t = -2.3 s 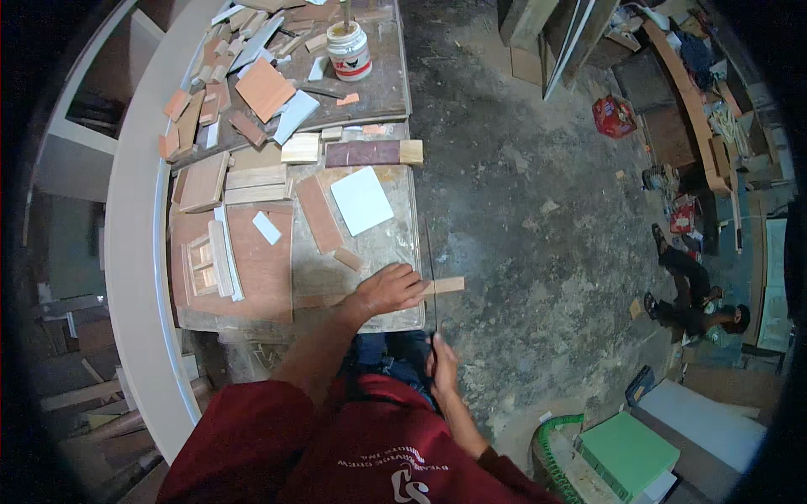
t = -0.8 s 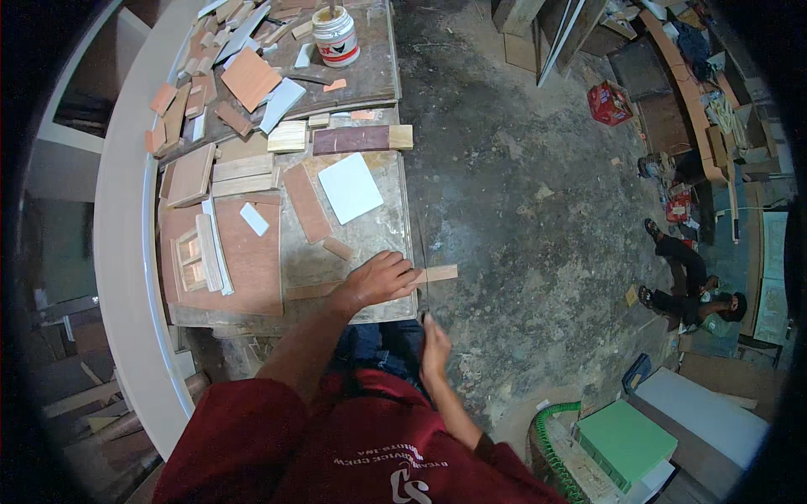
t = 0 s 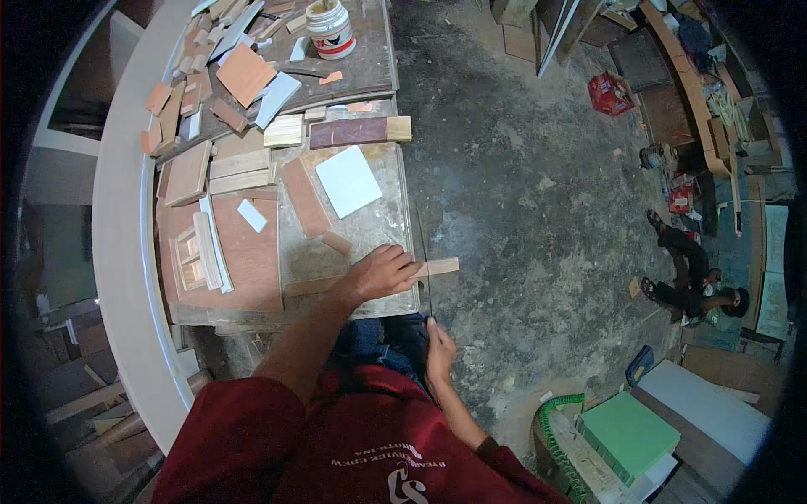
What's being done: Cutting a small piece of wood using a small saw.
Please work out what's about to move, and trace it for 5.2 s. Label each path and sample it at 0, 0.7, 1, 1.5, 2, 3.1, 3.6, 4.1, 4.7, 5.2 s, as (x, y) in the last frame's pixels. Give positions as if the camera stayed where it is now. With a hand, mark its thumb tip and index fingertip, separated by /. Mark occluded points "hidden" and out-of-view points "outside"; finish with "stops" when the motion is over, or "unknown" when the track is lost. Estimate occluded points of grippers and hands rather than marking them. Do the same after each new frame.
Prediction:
small black-handled saw: (429, 287) (429, 258) (430, 235) (427, 274) (430, 276) (427, 273) (430, 242) (427, 261) (430, 247) (427, 246)
right hand: (434, 311)/(423, 318) (432, 296)/(422, 299) (435, 286)/(425, 287) (434, 303)/(422, 308) (434, 310)/(424, 313) (431, 306)/(420, 312) (433, 294)/(426, 296) (432, 306)/(423, 308) (433, 301)/(424, 306) (430, 297)/(420, 303)

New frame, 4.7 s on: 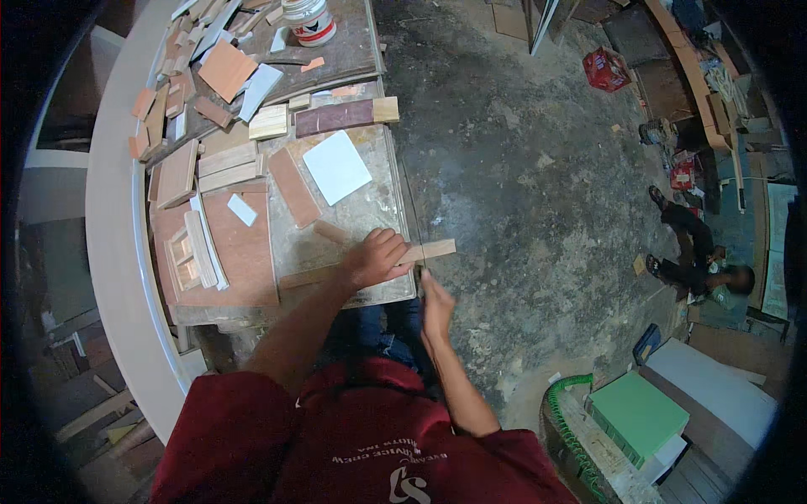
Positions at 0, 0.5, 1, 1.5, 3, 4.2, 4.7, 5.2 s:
small black-handled saw: (419, 232) (416, 231) (421, 280) (419, 233) (422, 229) (423, 264) (426, 277) (422, 226)
right hand: (426, 286)/(417, 292) (423, 283)/(413, 289) (424, 303)/(421, 311) (427, 282)/(426, 287) (425, 283)/(432, 284) (424, 312)/(432, 318) (422, 319)/(431, 321) (425, 283)/(432, 290)

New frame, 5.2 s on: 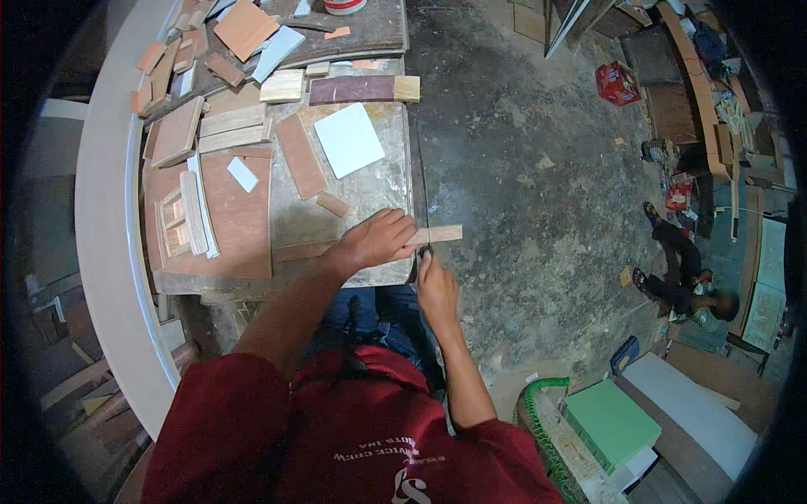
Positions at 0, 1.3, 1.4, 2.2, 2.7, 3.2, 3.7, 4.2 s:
small black-handled saw: (426, 212) (422, 266) (423, 228) (422, 210) (419, 256) (423, 240) (423, 221) (422, 278)
right hand: (424, 270)/(429, 278) (423, 292)/(427, 298) (424, 280)/(428, 285) (421, 266)/(426, 268) (421, 288)/(427, 294) (422, 287)/(427, 293) (420, 277)/(426, 282) (421, 308)/(427, 314)

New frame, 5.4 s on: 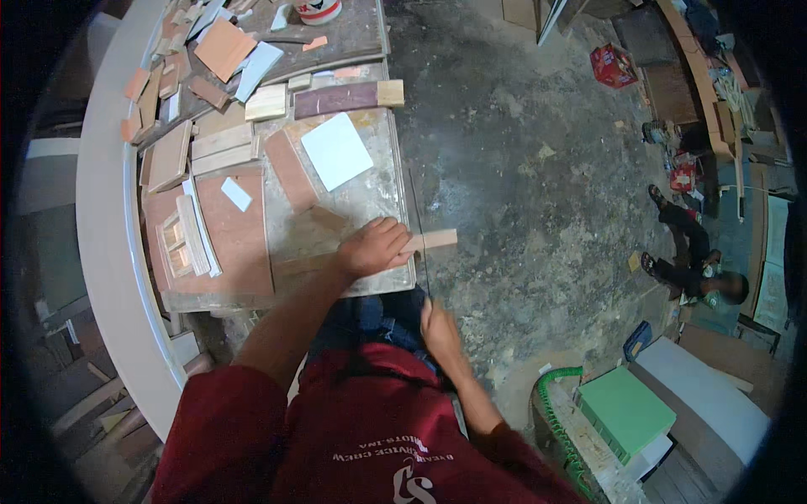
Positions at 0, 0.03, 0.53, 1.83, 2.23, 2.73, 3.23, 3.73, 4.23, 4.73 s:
small black-handled saw: (425, 262) (422, 246) (420, 231) (422, 251) (420, 238) (417, 234) (423, 273) (421, 221) (419, 266) (424, 261)
right hand: (426, 312)/(430, 313) (424, 295)/(429, 298) (423, 285)/(427, 291) (426, 287)/(432, 293) (426, 288)/(429, 293) (423, 280)/(428, 285) (425, 300)/(431, 302) (422, 271)/(427, 272) (422, 298)/(426, 303) (426, 299)/(431, 303)

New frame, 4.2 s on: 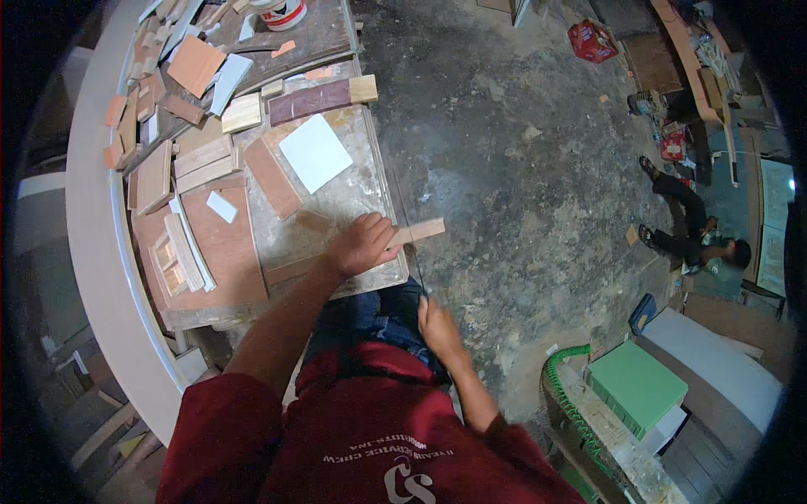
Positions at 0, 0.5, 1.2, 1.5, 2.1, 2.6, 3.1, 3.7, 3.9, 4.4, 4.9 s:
long thin wooden strip: (357, 251) (362, 252) (361, 251) (360, 253) (364, 252) (395, 191) (389, 220) (416, 334) (427, 337) (393, 317) (353, 277)
small black-handled saw: (416, 258) (420, 254) (422, 267) (427, 290) (439, 291) (453, 278) (537, 309) (496, 287) (486, 274) (456, 258) (431, 236)
left hand: (397, 250)/(396, 234) (401, 251)/(399, 234) (401, 252)/(402, 232) (397, 253)/(395, 236) (401, 246)/(400, 229) (396, 207)/(399, 187) (399, 244)/(395, 212) (462, 337)/(493, 345) (476, 336)/(499, 347) (439, 312)/(445, 307) (409, 279)/(409, 254)
right hand: (421, 291)/(426, 296) (425, 292)/(431, 295) (427, 301)/(432, 307) (428, 312)/(431, 315) (456, 347)/(464, 348) (464, 345)/(472, 354) (481, 350)/(488, 335) (504, 342)/(514, 331) (496, 335)/(505, 323) (482, 326)/(487, 311) (448, 313)/(450, 304)

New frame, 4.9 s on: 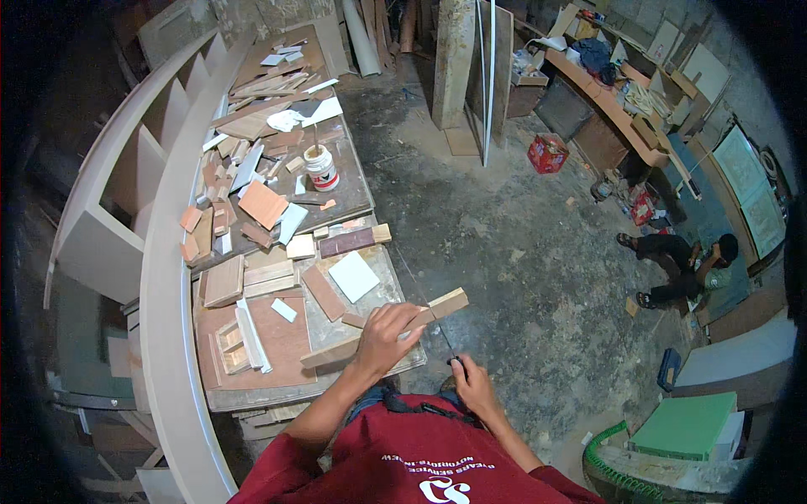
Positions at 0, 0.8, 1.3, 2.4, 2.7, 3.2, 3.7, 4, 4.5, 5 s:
small black-handled saw: (432, 315) (420, 346) (420, 357) (425, 362) (421, 355) (421, 338) (422, 331) (423, 330) (432, 377) (427, 342)
left hand: (420, 330)/(417, 312) (412, 342)/(408, 332) (411, 351)/(406, 339) (414, 346)/(420, 323) (416, 345)/(423, 323) (414, 348)/(410, 329) stops
right hand: (454, 365)/(455, 363) (435, 374)/(432, 381) (427, 381)/(430, 388) (430, 391)/(436, 391) (425, 388)/(432, 394) (426, 375)/(432, 381) (431, 370)/(437, 375) (430, 371)/(436, 376) (433, 395)/(440, 398) (433, 380)/(440, 383)

